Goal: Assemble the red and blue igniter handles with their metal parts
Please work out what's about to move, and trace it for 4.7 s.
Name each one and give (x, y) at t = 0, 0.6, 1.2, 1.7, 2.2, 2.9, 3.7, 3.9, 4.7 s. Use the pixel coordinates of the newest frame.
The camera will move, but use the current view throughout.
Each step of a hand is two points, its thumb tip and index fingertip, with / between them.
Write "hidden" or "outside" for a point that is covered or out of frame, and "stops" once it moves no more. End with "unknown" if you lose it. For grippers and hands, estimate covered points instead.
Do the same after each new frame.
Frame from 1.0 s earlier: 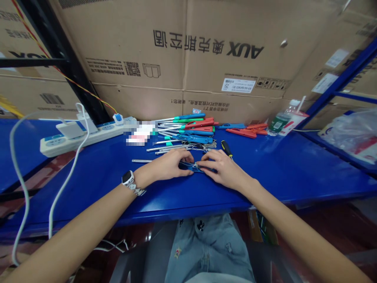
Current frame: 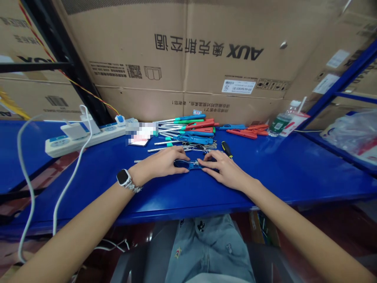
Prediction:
silver metal nozzle tube: (159, 161) (171, 160) (168, 159) (167, 161) (167, 161) (173, 157) stops
left hand: (187, 170)/(189, 162) (178, 166)/(183, 160) (173, 159)/(178, 161) (172, 160)/(174, 165) (172, 163)/(177, 162) (187, 146)/(188, 148) (185, 147)/(187, 148) (190, 149)/(191, 150) (182, 148)/(184, 149)
right hand: (204, 169)/(195, 162) (205, 168)/(196, 162) (207, 168)/(196, 162) (206, 167)/(196, 161) (205, 167)/(196, 160) (202, 150)/(201, 148) (206, 148)/(204, 146) (208, 155)/(209, 155) (208, 150)/(207, 152)

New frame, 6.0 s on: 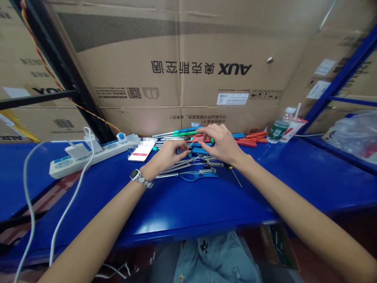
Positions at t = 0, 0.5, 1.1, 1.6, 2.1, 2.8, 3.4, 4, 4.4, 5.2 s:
silver metal nozzle tube: (167, 175) (167, 175) (167, 175) (167, 175) (168, 177) (170, 177) (173, 177) (173, 175) (156, 182) (155, 182)
small black piezo sparker with wires: (191, 148) (198, 155) (203, 158) (204, 171) (204, 172) (202, 173) (202, 171) stops
left hand: (190, 151)/(188, 153) (198, 156)/(196, 155) (188, 146)/(187, 148) (174, 167)/(178, 167) (176, 176)/(177, 174) (178, 176)/(180, 176) (179, 177)/(179, 177) (181, 178)/(179, 176) (200, 172)/(200, 173) (196, 172)/(196, 174)
right hand: (201, 141)/(197, 136) (198, 159)/(196, 154) (202, 164)/(207, 161) (208, 174)/(207, 175) (209, 175)/(206, 177) (206, 175)/(202, 175) (207, 173)/(199, 174) (211, 175)/(201, 172) (209, 174)/(201, 171) (207, 178)/(199, 173)

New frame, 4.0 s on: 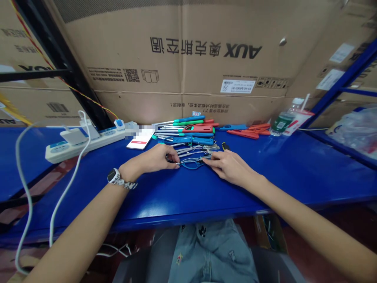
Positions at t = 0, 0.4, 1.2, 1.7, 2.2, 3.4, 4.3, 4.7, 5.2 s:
silver metal nozzle tube: (173, 163) (155, 169) (154, 169) (152, 169) hidden (165, 163) hidden hidden hidden
small black piezo sparker with wires: (202, 159) (200, 158) (200, 159) (199, 160) (194, 159) (190, 158) (195, 159) stops
left hand: (180, 166)/(178, 165) (200, 161)/(200, 162) (196, 161)/(196, 164) (193, 160)/(194, 164) (189, 160)/(189, 162) (179, 152)/(178, 155) (188, 162)/(192, 163) stops
right hand: (210, 164)/(201, 162) (209, 163)/(201, 161) (207, 168)/(199, 163) (209, 166)/(198, 158) (211, 163)/(205, 160) (186, 153)/(189, 154) (199, 159)/(200, 159) (198, 160)/(199, 161) (197, 161)/(197, 161)

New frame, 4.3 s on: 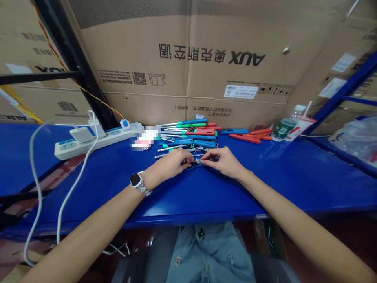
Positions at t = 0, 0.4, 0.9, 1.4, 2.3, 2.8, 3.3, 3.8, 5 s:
silver metal nozzle tube: hidden hidden hidden hidden (148, 171) (162, 167) (175, 164) stops
left hand: (190, 164)/(194, 164) (192, 164)/(194, 164) (191, 164)/(194, 164) (191, 164)/(193, 164) (190, 163)/(193, 168) (192, 167)/(196, 165) (184, 170)/(183, 165) (174, 168)/(177, 167) (178, 164)/(182, 164)
right hand: (201, 161)/(202, 161) (201, 162)/(201, 163) (199, 163)/(200, 163) (200, 163)/(196, 162) (204, 163)/(199, 163) (202, 173)/(196, 165) (203, 172)/(197, 165) (188, 165)/(183, 165) (187, 164)/(184, 164)

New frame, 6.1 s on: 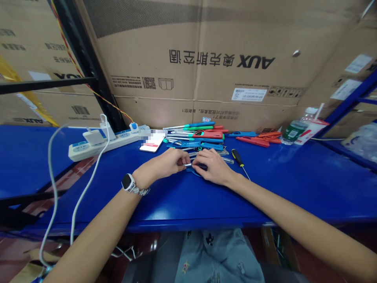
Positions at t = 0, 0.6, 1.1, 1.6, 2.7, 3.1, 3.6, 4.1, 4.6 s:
blue igniter handle shell with clear gas tank: (200, 170) (202, 170) (202, 171) (202, 171) (208, 170) (210, 170) (209, 170) (207, 170) (212, 169)
silver metal nozzle tube: (184, 165) (185, 166) (184, 166) (184, 168) (185, 167) (186, 166) (170, 165) (168, 166) (175, 165)
left hand: (186, 167)/(189, 166) (186, 167)/(187, 166) (186, 167)/(186, 169) (182, 170)/(184, 171) (186, 168)/(188, 170) (185, 167)/(188, 167) (199, 169)/(203, 160) (200, 172)/(202, 164) (178, 141)/(180, 145)
right hand: (193, 166)/(194, 169) (190, 168)/(194, 168) (189, 170)/(191, 171) (190, 172)/(189, 171) (193, 168)/(191, 170) (204, 150)/(192, 158) (213, 173)/(207, 167) (212, 172)/(204, 164) (205, 145)/(200, 146)

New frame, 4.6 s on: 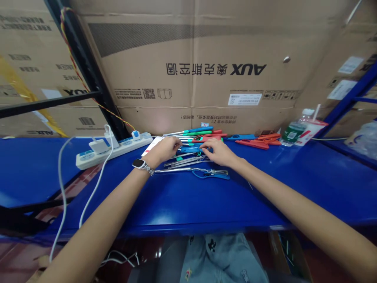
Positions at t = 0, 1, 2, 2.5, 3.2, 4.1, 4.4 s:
bunch of red, green and blue igniters: (199, 134) (199, 134) (201, 133) (197, 134) (196, 131) (200, 128) (200, 124)
left hand: (177, 147)/(180, 151) (191, 153)/(191, 148) (193, 139)/(192, 139) (193, 144)/(197, 142) (190, 146)/(191, 146) (204, 149)/(201, 145) (201, 144)/(200, 145)
right hand: (203, 150)/(199, 151) (208, 148)/(204, 139) (210, 143)/(211, 139) (209, 143)/(201, 125) (210, 137)/(205, 123) (214, 135)/(211, 123) (213, 134)/(213, 123)

